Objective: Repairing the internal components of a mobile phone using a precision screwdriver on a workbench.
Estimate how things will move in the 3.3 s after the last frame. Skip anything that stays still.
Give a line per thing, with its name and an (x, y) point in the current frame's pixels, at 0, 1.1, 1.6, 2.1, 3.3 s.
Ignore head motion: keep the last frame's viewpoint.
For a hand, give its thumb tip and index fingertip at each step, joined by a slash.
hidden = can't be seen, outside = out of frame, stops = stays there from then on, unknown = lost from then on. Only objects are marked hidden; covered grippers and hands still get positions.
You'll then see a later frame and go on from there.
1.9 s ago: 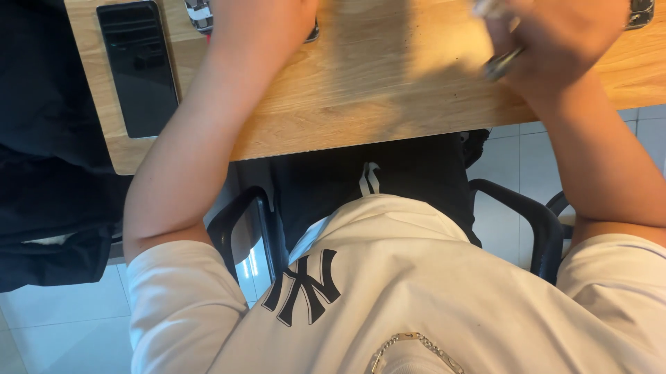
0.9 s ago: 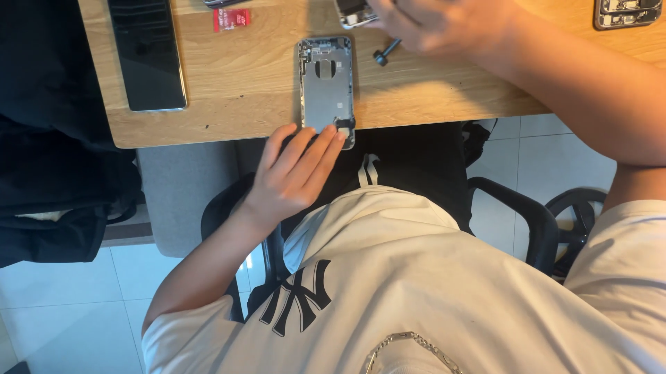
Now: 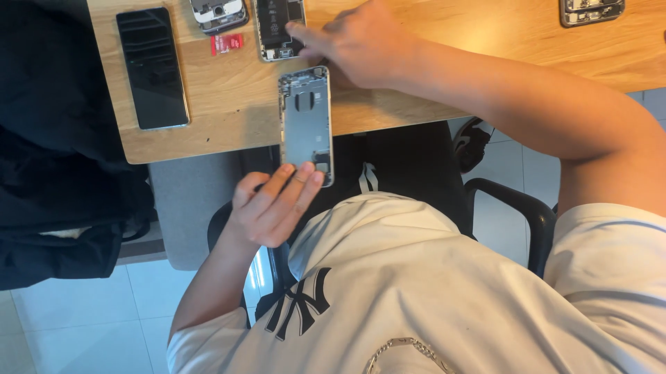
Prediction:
silver phone back housing: (306, 125) (387, 32) (394, 48) stops
black precision screwdriver: hidden hidden (483, 1) outside outside
left hand: (314, 172)/(321, 173) (398, 86)/(405, 73) (381, 69)/(380, 13) (381, 77)/outside (379, 70)/outside
right hand: (328, 47)/(292, 23) (478, 195)/(420, 164) outside outside outside

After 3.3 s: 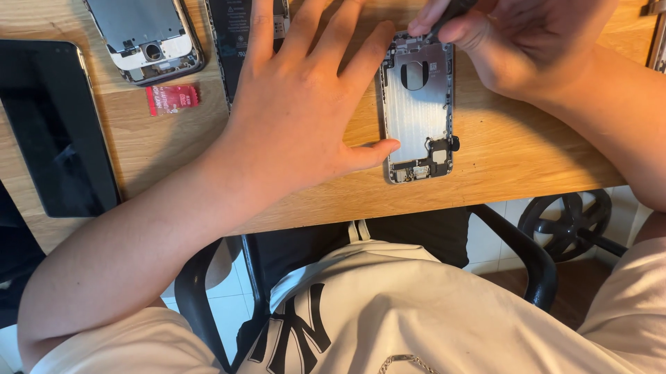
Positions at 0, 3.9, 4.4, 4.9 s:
black precision screwdriver: (452, 12) hidden (465, 30) (466, 37)
left hand: (394, 141)/(386, 22) (405, 114)/(382, 34) (414, 79)/(397, 78) (371, 71)/(388, 65)

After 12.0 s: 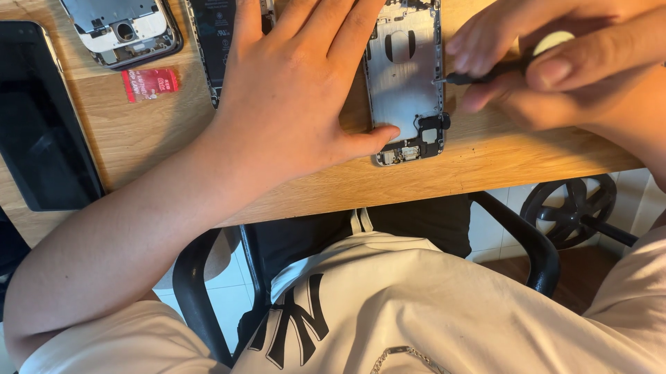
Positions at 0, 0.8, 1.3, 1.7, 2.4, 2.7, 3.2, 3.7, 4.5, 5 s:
black precision screwdriver: (502, 66) (497, 60) (488, 68) (492, 62) (491, 36) (496, 39) (498, 65) (482, 85) (490, 99) (481, 97)
left hand: (399, 124)/outside (399, 134)/outside (401, 137)/outside (396, 130)/outside (422, 94)/(413, 82) (410, 80)/(389, 80) (400, 69)/(374, 73) (396, 90)/(396, 65) (384, 79)/(389, 68) (382, 82)/(389, 70)
right hand: (529, 87)/(491, 70) (497, 74)/(521, 69) (477, 89)/(520, 72) (488, 63)/(531, 51) (451, 61)/(454, 68) (457, 57)/(451, 70) (464, 102)/(538, 46) (462, 122)/(494, 85) (484, 127)/(519, 116) (497, 124)/(506, 98)

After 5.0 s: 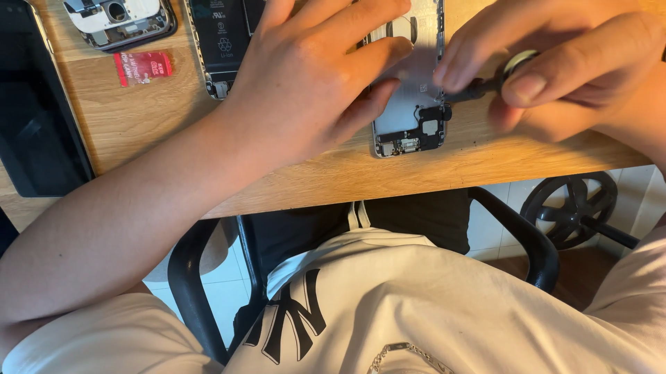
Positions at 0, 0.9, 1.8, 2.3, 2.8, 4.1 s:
black precision screwdriver: (487, 85) (491, 92) (490, 42) (492, 77) (476, 88) (474, 110)
left hand: (385, 71)/(393, 58) (385, 68)/(387, 59) (418, 100)/(423, 67) (403, 64)/(401, 57) (396, 72)/(400, 65) (385, 77)/(401, 54)
right hand: (502, 114)/(513, 86) (520, 100)/(515, 106) (449, 53)/(449, 67) (478, 107)/(440, 90) (462, 111)/(492, 92) (462, 136)/(509, 121)

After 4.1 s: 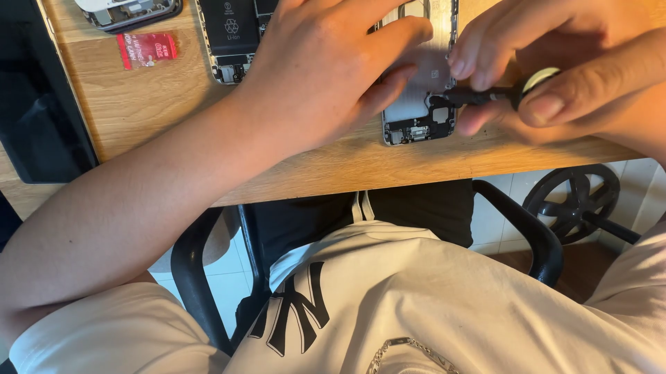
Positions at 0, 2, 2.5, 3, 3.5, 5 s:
black precision screwdriver: (489, 96) (506, 27) (491, 84) (489, 94) (489, 92) (488, 100)
left hand: (395, 63)/(413, 38) (416, 59)/(402, 45) (415, 66)/(404, 58) (413, 71)/(407, 63) (411, 66)/(402, 64) (397, 69)/(405, 62)
right hand: (475, 124)/(527, 107) (491, 45)/(472, 61) (494, 105)/(434, 103) (472, 118)/(429, 104) (480, 114)/(431, 102) (473, 141)/(538, 107)

